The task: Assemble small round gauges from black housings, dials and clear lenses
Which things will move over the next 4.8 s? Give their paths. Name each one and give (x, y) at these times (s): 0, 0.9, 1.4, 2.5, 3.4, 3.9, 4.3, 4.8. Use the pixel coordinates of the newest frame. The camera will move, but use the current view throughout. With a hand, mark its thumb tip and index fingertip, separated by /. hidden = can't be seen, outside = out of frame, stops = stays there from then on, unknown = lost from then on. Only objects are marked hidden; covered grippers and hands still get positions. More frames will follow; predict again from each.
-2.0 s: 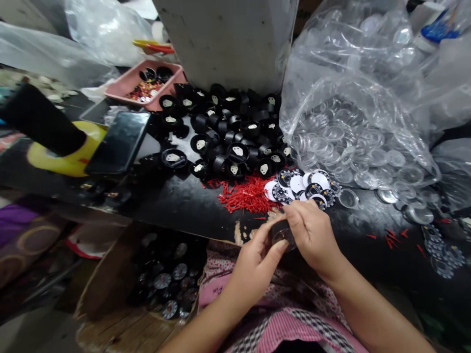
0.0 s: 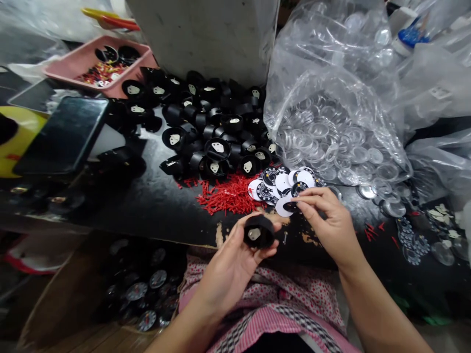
black round housing: (258, 232) (263, 228) (210, 242) (245, 223) (258, 217) (265, 221) (270, 225) (264, 231)
printed gauge dial: (291, 206) (271, 229) (216, 241) (252, 224) (254, 218) (263, 223) (269, 226) hidden
red gauge needle: hidden hidden (244, 221) (256, 227) (261, 225) (263, 224) (269, 226) hidden
clear round lens: hidden hidden hidden hidden hidden hidden (340, 160) (269, 231)
left hand: (244, 217)/(259, 214) (268, 231)/(271, 214) (215, 241)/(216, 229) (254, 228)/(253, 215) (250, 222)/(258, 214) (256, 222)/(255, 210) (259, 219)/(268, 211) (274, 232)/(273, 211)
right hand: (301, 203)/(293, 202) (273, 221)/(279, 219) (250, 222)/(251, 224) (262, 226)/(264, 239) (264, 219)/(262, 224) (290, 198)/(286, 198) (334, 161)/(333, 153) (271, 211)/(270, 220)

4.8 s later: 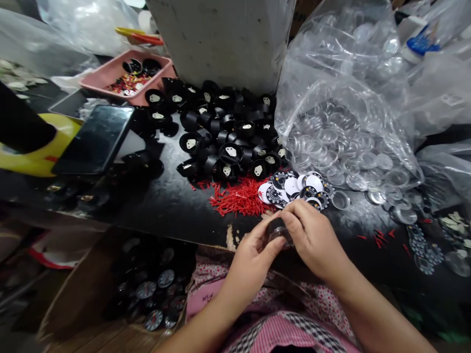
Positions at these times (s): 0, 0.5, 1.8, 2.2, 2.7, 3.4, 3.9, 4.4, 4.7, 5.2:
black round housing: (279, 231) (240, 258) hidden hidden hidden hidden hidden hidden hidden hidden
black round housing: (188, 169) (188, 169) (257, 229) (260, 218) (267, 222) (267, 241) (234, 225) (247, 220) (242, 216) (267, 217)
printed gauge dial: hidden hidden (296, 211) (280, 217) (271, 224) (270, 243) (235, 225) (247, 220) (243, 216) (269, 219)
clear round lens: (280, 233) (241, 263) hidden hidden hidden hidden hidden hidden hidden hidden
left hand: (285, 235)/(283, 214) (240, 265)/(241, 245) (250, 228)/(256, 217) (244, 213)/(259, 209) (263, 223)/(266, 209) (270, 244)/(271, 227) (235, 225)/(237, 213) (249, 222)/(256, 214) (251, 218)/(253, 205) (268, 226)/(267, 213)
right hand: (282, 213)/(280, 223) (271, 222)/(269, 230) (288, 226)/(284, 213) (286, 224)/(279, 214) (279, 217)/(279, 220) (280, 237)/(273, 229) (265, 207)/(268, 214) (270, 223)/(273, 227) (273, 227)/(272, 232) (275, 226)/(278, 235)

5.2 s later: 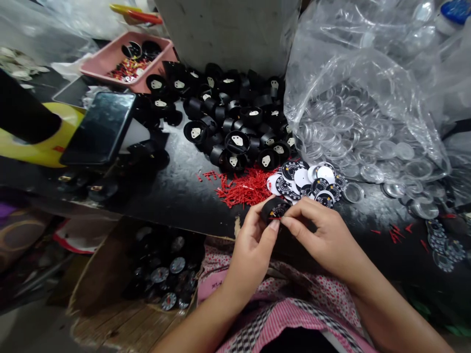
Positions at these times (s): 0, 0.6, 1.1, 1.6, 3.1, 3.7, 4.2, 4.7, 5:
black round housing: (275, 209) (274, 219) (275, 212) (276, 212) hidden hidden hidden hidden hidden
black round housing: (195, 132) (195, 132) (195, 132) (195, 132) (195, 132) (195, 132) (195, 132) (193, 135) (181, 128)
right hand: (285, 218)/(287, 228) (284, 225)/(294, 240) (283, 217)/(280, 223) (335, 167)/(327, 163) (209, 281)/(206, 286) (244, 250)/(242, 264) (253, 245)/(252, 259) (250, 247)/(250, 262) (257, 240)/(254, 248)

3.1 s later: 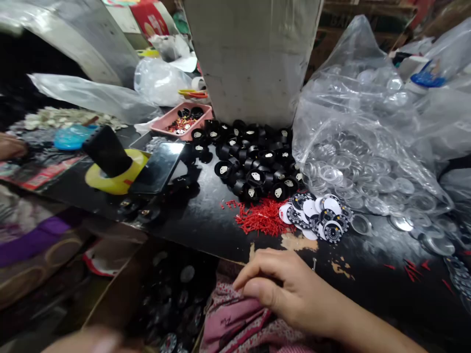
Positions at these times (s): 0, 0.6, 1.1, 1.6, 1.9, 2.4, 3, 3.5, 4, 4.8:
black round housing: (223, 170) (223, 170) (223, 170) (221, 173) (215, 170) (276, 255) (274, 243) (293, 242) (296, 240) (262, 252)
printed gauge dial: hidden hidden hidden hidden hidden hidden (333, 222) (311, 234) (301, 244) (263, 253)
right hand: (243, 287)/(235, 298) (262, 272)/(260, 287) (269, 269)/(268, 284) (266, 271)/(266, 287) (273, 264)/(270, 273) (313, 243)/(307, 237) (340, 218)/(337, 220) (316, 230)/(314, 227) (303, 235)/(306, 237) (288, 232)/(290, 235)

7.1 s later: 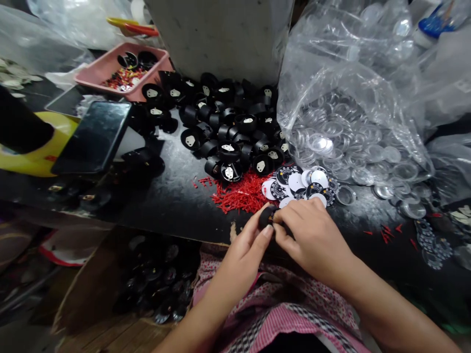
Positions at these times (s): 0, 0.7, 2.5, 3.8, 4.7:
black round housing: (269, 218) (282, 225) hidden hidden hidden
black round housing: (230, 173) (230, 173) hidden (276, 223) (233, 235)
printed gauge dial: (270, 219) (282, 225) hidden hidden hidden
printed gauge dial: hidden hidden hidden (279, 224) (234, 235)
left hand: (270, 226)/(271, 208) (275, 220)/(281, 212) unknown
right hand: (276, 223)/(275, 227) (346, 196)/(347, 187) (292, 215)/(290, 197) (282, 215)/(286, 218) (270, 216)/(270, 220)

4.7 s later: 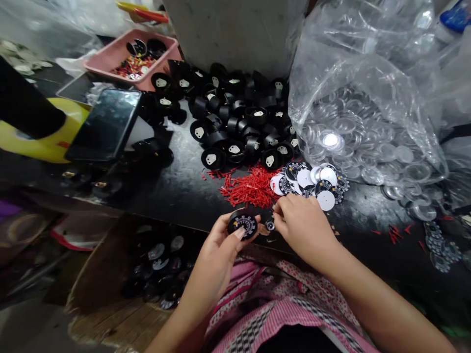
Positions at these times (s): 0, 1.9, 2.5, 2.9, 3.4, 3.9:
black round housing: (243, 227) (278, 211) (281, 209) (282, 208) (283, 219) (267, 233)
printed gauge dial: (244, 227) (278, 212) (280, 211) (281, 210) hidden hidden
clear round lens: hidden hidden hidden (336, 163) (284, 220) (268, 234)
left hand: (244, 223)/(245, 215) (276, 217)/(279, 200) unknown
right hand: (278, 211)/(278, 215) (285, 213)/(282, 220) (318, 162)/(311, 155) (332, 166)/(331, 163) (289, 207)/(282, 207) (272, 209)/(273, 222)

